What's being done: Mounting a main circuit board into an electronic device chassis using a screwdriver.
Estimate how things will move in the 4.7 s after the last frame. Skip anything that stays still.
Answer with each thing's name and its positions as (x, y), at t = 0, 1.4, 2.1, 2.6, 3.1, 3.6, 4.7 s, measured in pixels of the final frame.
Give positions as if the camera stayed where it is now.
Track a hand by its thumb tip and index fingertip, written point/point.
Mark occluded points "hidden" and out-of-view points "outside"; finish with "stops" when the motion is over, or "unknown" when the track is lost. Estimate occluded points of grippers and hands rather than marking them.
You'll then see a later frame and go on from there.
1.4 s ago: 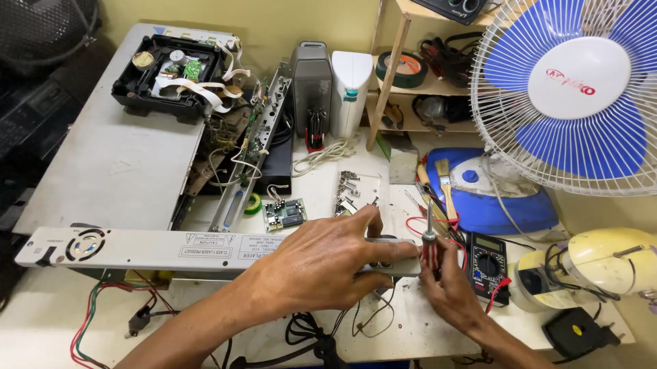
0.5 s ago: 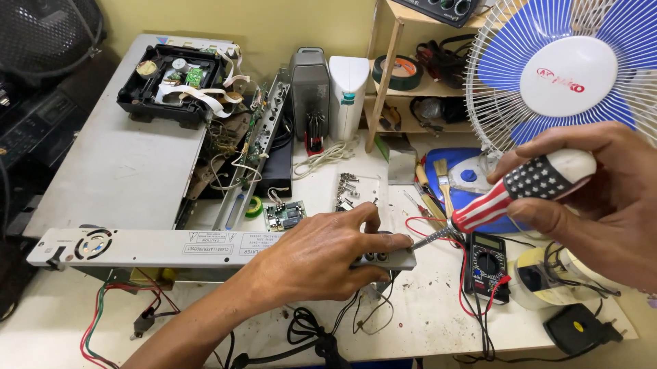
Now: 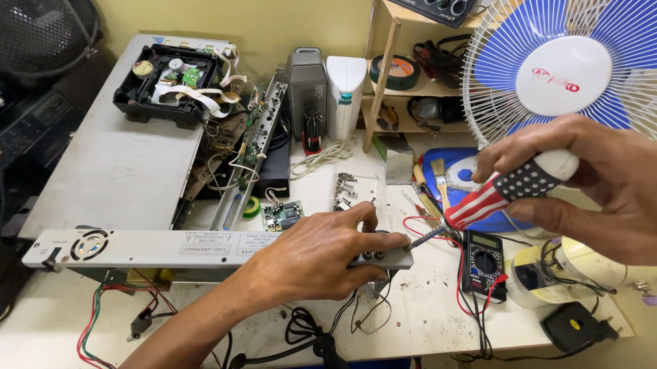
screwdriver with stars-and-stripes handle: (491, 198) (472, 211) (456, 214) (471, 211) (495, 256) (477, 251) (479, 246)
silver video CD player chassis: (216, 251) (217, 251) (217, 252) (218, 258) (211, 275) (213, 268) (210, 274)
left hand: (381, 274)/(410, 241) (385, 278)/(410, 233) (385, 278)/(409, 235) (392, 282)/(386, 233) (400, 308)/(381, 249) (401, 302)/(384, 240) (418, 293)/(386, 246)
right hand: (514, 207)/(504, 162) (465, 237)/(459, 213) (450, 235)/(470, 213) (441, 237)/(476, 221) (460, 248)/(525, 237) (458, 251)/(490, 234) (494, 269)/(483, 228)

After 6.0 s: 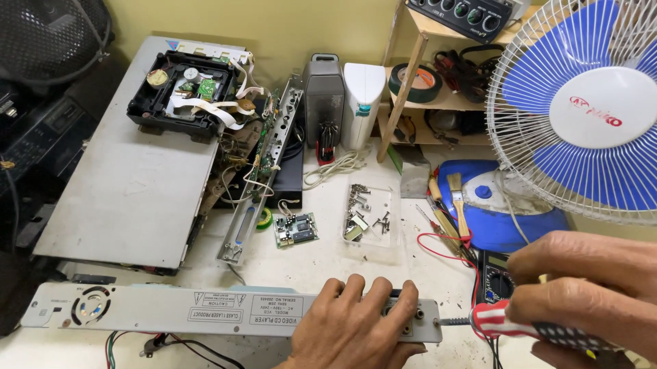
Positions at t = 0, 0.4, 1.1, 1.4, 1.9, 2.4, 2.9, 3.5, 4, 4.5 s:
screwdriver with stars-and-stripes handle: (513, 320) (521, 305) (515, 278) (516, 282) (522, 284) (541, 280) (423, 209) (387, 188) (386, 185) (410, 195)
silver video CD player chassis: (226, 313) (227, 312) (231, 287) (232, 286) (229, 288) (230, 290) (230, 293) (229, 292) (231, 292) (233, 281)
left hand: (425, 349)/(407, 286) (424, 348)/(414, 284) (413, 326)/(431, 287) (415, 323)/(432, 286) (410, 323)/(426, 289) (414, 317)/(428, 292) (415, 318)/(430, 290) (411, 312)/(427, 289) (407, 308)/(424, 289) (372, 242)/(374, 192)
right hand: (528, 345)/(507, 308) (503, 341)/(513, 272) (499, 304)/(508, 249) (496, 318)/(502, 252) (514, 334)/(513, 256) (596, 300)/(589, 286) (437, 214)/(434, 202) (394, 190)/(391, 181) (395, 186)/(390, 177) (424, 196)/(412, 190)

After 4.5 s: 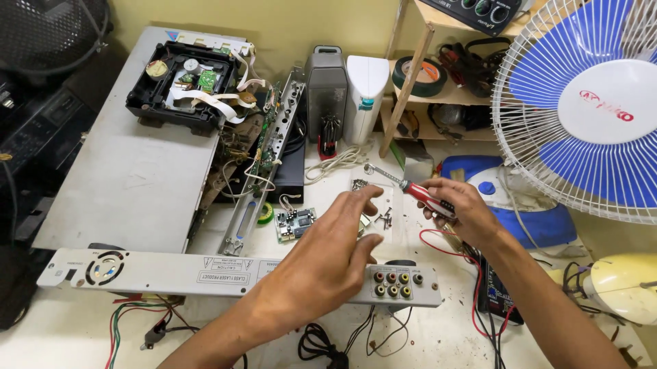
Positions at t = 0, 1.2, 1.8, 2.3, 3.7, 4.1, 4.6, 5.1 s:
screwdriver with stars-and-stripes handle: (416, 192) (411, 231) (405, 228) (424, 196) hidden (426, 171) (428, 195) (442, 193)
small metal screw: (368, 168) (370, 191) (370, 198) (373, 197) (388, 203) (391, 199) (395, 211) (403, 211)
left hand: (379, 239)/(381, 188) (370, 193)/(373, 183) (369, 192)/(375, 188) (370, 189)/(375, 187) (390, 201)/(389, 188) (392, 206)/(392, 195) (391, 213)/(399, 202) (393, 220)/(406, 202)
right hand: (430, 192)/(418, 187) (426, 231)/(409, 225) (421, 240)/(409, 224) (388, 218)/(389, 198) (373, 215)/(381, 215) (394, 188)/(394, 180) (401, 214)/(397, 206) (405, 212)/(405, 207)

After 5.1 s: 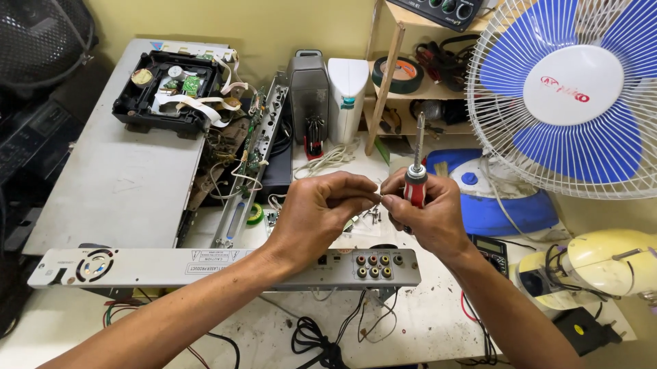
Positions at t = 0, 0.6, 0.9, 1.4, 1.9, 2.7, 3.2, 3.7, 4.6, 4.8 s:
screwdriver with stars-and-stripes handle: (416, 177) (429, 191) (426, 219) (418, 249) (422, 256) (470, 248) (516, 238) (503, 239) (505, 234) (502, 234)
small metal screw: (380, 196) (394, 202) (403, 232) hidden hidden hidden (410, 254) (408, 259) hidden hidden
left hand: (370, 204)/(381, 186) (380, 221)/(391, 207) (397, 263)/(404, 241) (363, 303)/(378, 231) (372, 296)/(401, 245) (389, 282)/(404, 249) (383, 281)/(398, 252) (385, 281)/(397, 254) (402, 252)/(402, 249) (392, 246)/(396, 255)
right hand: (382, 197)/(383, 193) (399, 205)/(398, 201) (408, 236)/(406, 230) (400, 265)/(406, 267) (420, 270)/(414, 263) (480, 269)/(475, 245) (526, 263)/(514, 230) (509, 260)/(500, 233) (509, 255)/(490, 223) (508, 252)/(490, 219)

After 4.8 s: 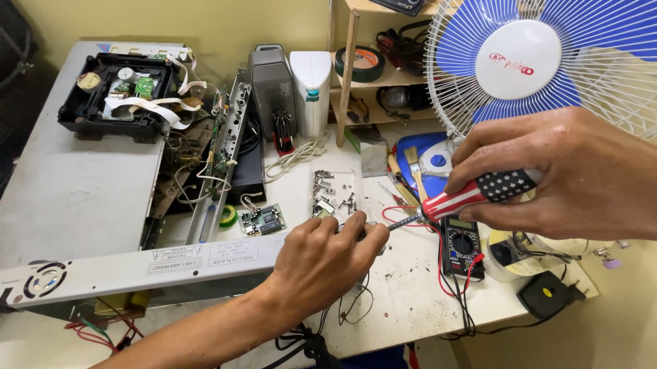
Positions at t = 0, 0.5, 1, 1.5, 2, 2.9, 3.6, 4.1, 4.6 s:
screwdriver with stars-and-stripes handle: (457, 200) (456, 199) (456, 199) (418, 191) (417, 185) (418, 175) (419, 179) (420, 174) (423, 181)
left hand: (359, 226)/(363, 235) (371, 226)/(363, 233) (364, 223)/(362, 232) (373, 227)/(362, 230) stops
right hand: (464, 217)/(445, 188) (462, 215)/(446, 190) (464, 216)/(443, 188) (438, 193)/(412, 192) (404, 186)/(410, 162) (419, 210)/(403, 149) (440, 185)/(421, 158) (422, 198)/(398, 137) (407, 176)/(422, 147)

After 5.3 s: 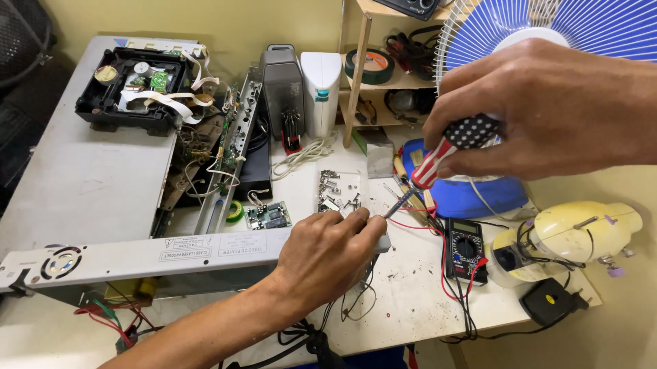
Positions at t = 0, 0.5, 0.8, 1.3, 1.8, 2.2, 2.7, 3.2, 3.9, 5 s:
screwdriver with stars-and-stripes handle: (433, 164) (435, 150) (434, 154) (419, 187) (371, 175) (369, 177) (362, 165) (375, 184) (407, 250) (404, 257)
left hand: (387, 234)/(369, 230) (377, 221)/(364, 183) (361, 211)/(367, 215) (364, 211)/(361, 216) (355, 213)/(359, 213) (358, 215)/(360, 213) (385, 263)/(375, 218) (377, 258)/(378, 215) (372, 262)/(380, 234) (379, 264)/(371, 234)
right hand: (441, 173)/(430, 144) (447, 160)/(439, 129) (445, 167)/(442, 135) (425, 206)/(423, 189) (350, 207)/(357, 203) (360, 214)/(369, 212) (356, 180)/(361, 183) (352, 194)/(358, 197) (375, 259)/(375, 232) (386, 259)/(376, 230)

